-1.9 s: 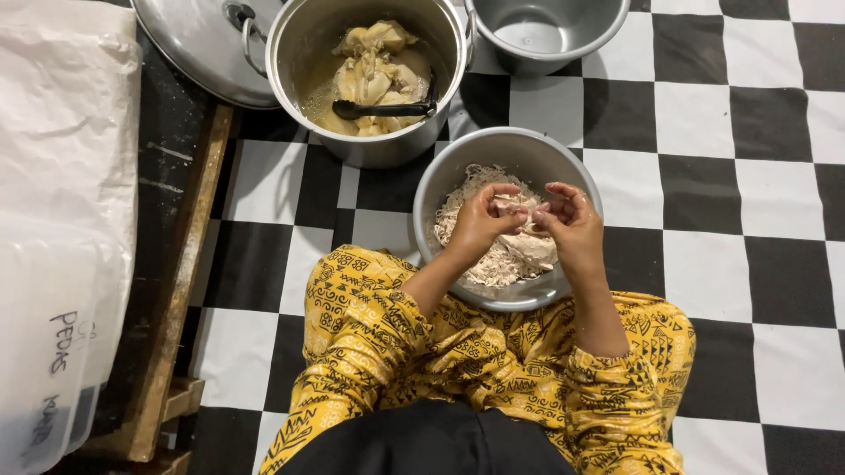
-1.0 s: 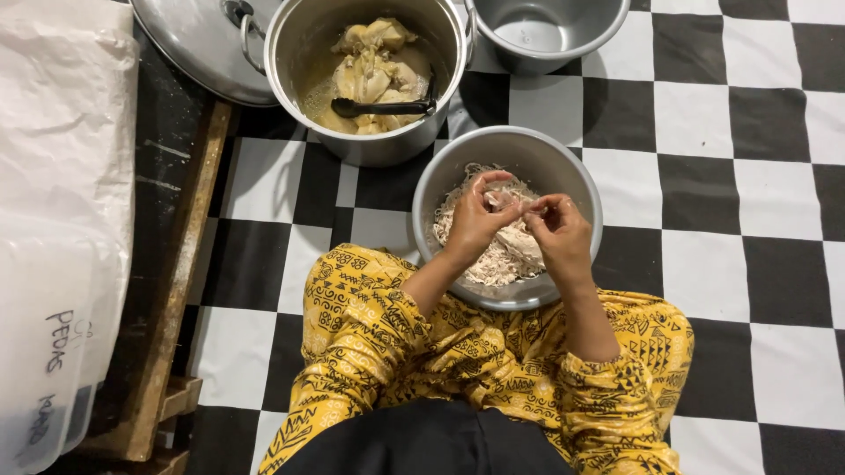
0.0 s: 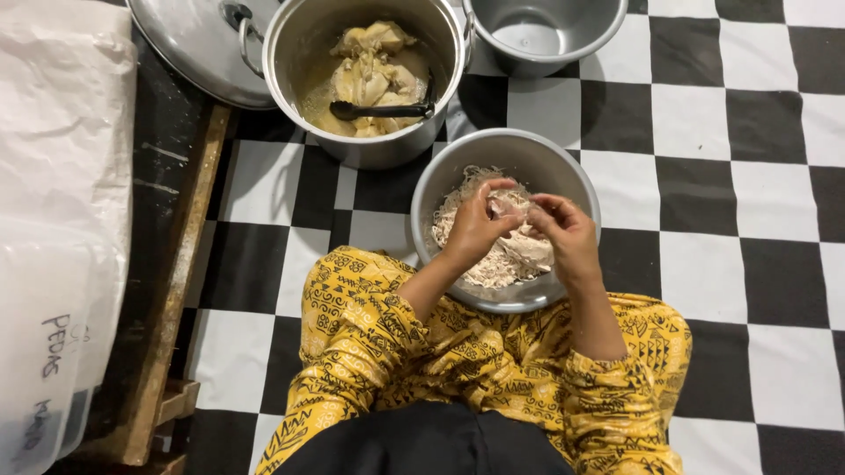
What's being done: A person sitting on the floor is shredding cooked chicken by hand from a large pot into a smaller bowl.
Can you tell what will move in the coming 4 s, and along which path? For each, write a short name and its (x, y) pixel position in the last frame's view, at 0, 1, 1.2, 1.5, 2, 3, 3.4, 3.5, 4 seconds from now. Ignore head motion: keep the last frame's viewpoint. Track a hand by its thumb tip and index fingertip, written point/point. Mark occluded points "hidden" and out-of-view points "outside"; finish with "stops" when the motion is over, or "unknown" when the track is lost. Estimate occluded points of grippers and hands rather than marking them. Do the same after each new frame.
left hand: (523, 218)/(513, 181) (522, 219)/(522, 198) (518, 212)/(516, 187) (525, 212)/(518, 186) (518, 215)/(514, 183) (515, 216)/(508, 187) (516, 216)/(507, 183) (514, 214)/(503, 181) (504, 219)/(518, 168)
right hand: (530, 216)/(535, 199) (524, 223)/(530, 210) (539, 217)/(535, 210) (547, 214)/(540, 208) (541, 217)/(536, 210) (525, 222)/(527, 211) (527, 220)/(524, 210) (537, 221)/(528, 210) (510, 226)/(520, 209)

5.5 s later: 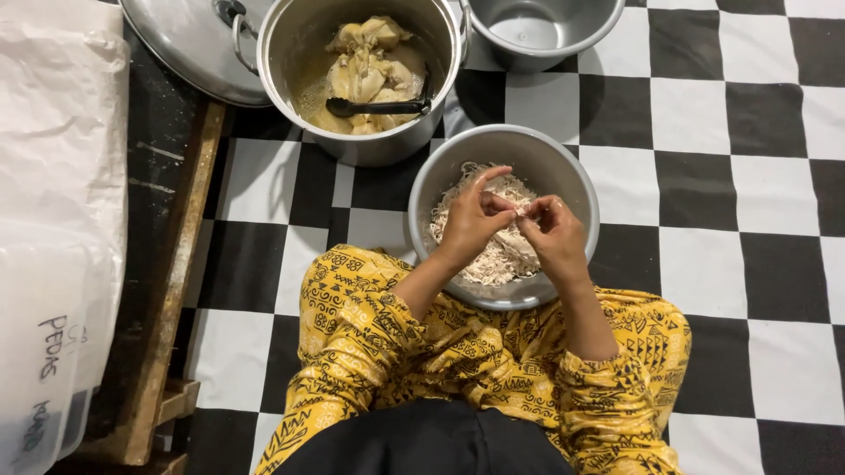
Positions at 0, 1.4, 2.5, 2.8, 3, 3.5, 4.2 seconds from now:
small piece of cooked chicken: (520, 210) (517, 211) (504, 206) (533, 179) hidden hidden hidden
left hand: (514, 215)/(510, 165) (512, 214)/(506, 171) (502, 216)/(500, 212) (464, 235)/(461, 238) (475, 234)/(471, 238) (476, 235)/(470, 240) (500, 215)/(506, 204)
right hand: (519, 222)/(528, 214) (521, 220)/(522, 210) (513, 216)/(512, 204) (534, 190)/(532, 182) (501, 197)/(494, 191) (483, 184)/(482, 184) (515, 210)/(516, 189)

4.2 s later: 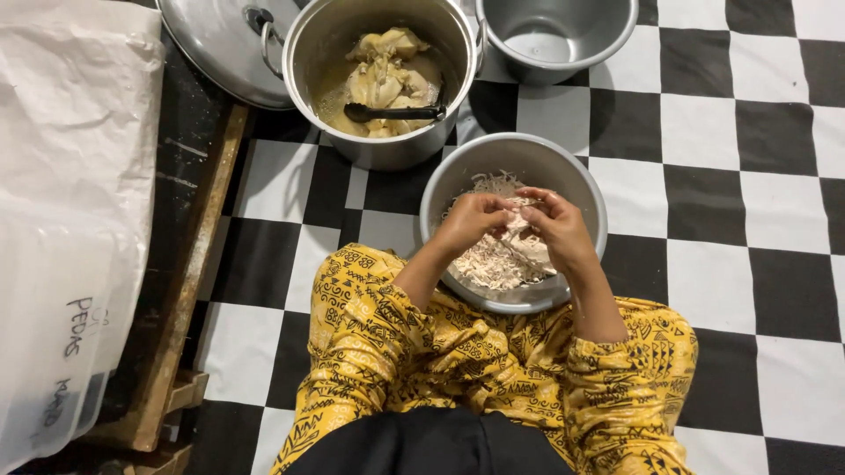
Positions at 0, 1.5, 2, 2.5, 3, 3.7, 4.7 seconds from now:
small piece of cooked chicken: (516, 206) (526, 211) (538, 219) (520, 207) (528, 215) stops
left hand: (509, 216)/(514, 207) (518, 214)/(517, 210) (521, 216)/(514, 210) (516, 215)/(515, 200) (524, 226)/(523, 202) stops
right hand: (524, 211)/(525, 192) (541, 221)/(535, 209) (552, 204)/(554, 200) (551, 211)/(548, 217) (528, 225)/(538, 195) (526, 223)/(541, 206) (525, 225)/(533, 211)

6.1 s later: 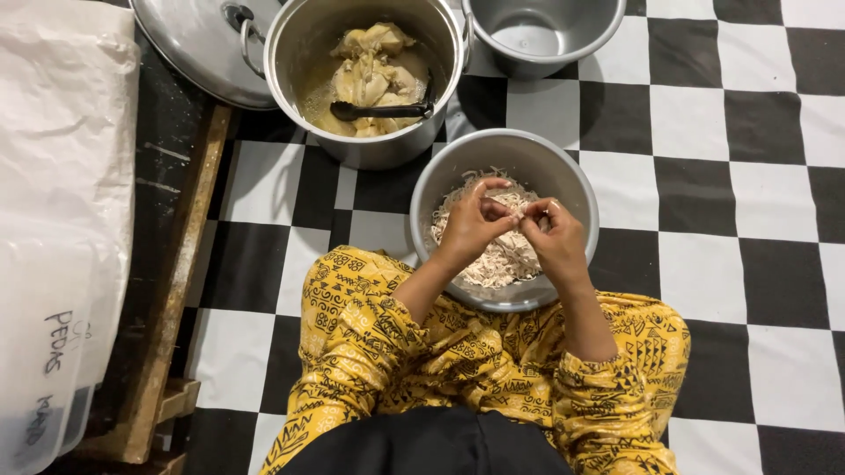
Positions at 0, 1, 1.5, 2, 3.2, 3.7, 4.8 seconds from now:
right hand: (522, 224)/(524, 217) (519, 226)/(524, 210) (521, 224)/(522, 216) (522, 217)/(529, 213) (518, 226)/(525, 217) (521, 224)/(527, 212) (534, 216)/(538, 205)

